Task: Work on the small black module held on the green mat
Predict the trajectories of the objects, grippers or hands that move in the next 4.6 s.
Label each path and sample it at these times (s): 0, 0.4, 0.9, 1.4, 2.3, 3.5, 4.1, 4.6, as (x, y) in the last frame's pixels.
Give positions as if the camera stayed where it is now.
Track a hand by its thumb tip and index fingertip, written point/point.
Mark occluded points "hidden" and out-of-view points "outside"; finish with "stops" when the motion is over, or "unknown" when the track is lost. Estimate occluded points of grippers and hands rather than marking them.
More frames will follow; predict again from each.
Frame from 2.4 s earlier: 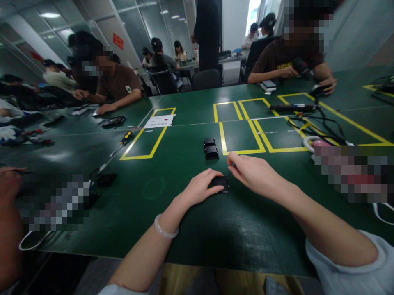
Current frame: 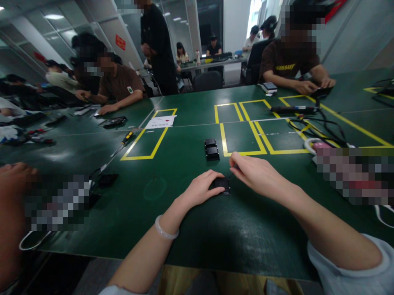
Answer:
left hand: (224, 189)/(225, 179) (224, 189)/(225, 180) (224, 189)/(225, 179) (224, 189)/(224, 179) (224, 190)/(224, 171) (224, 189)/(225, 179) stops

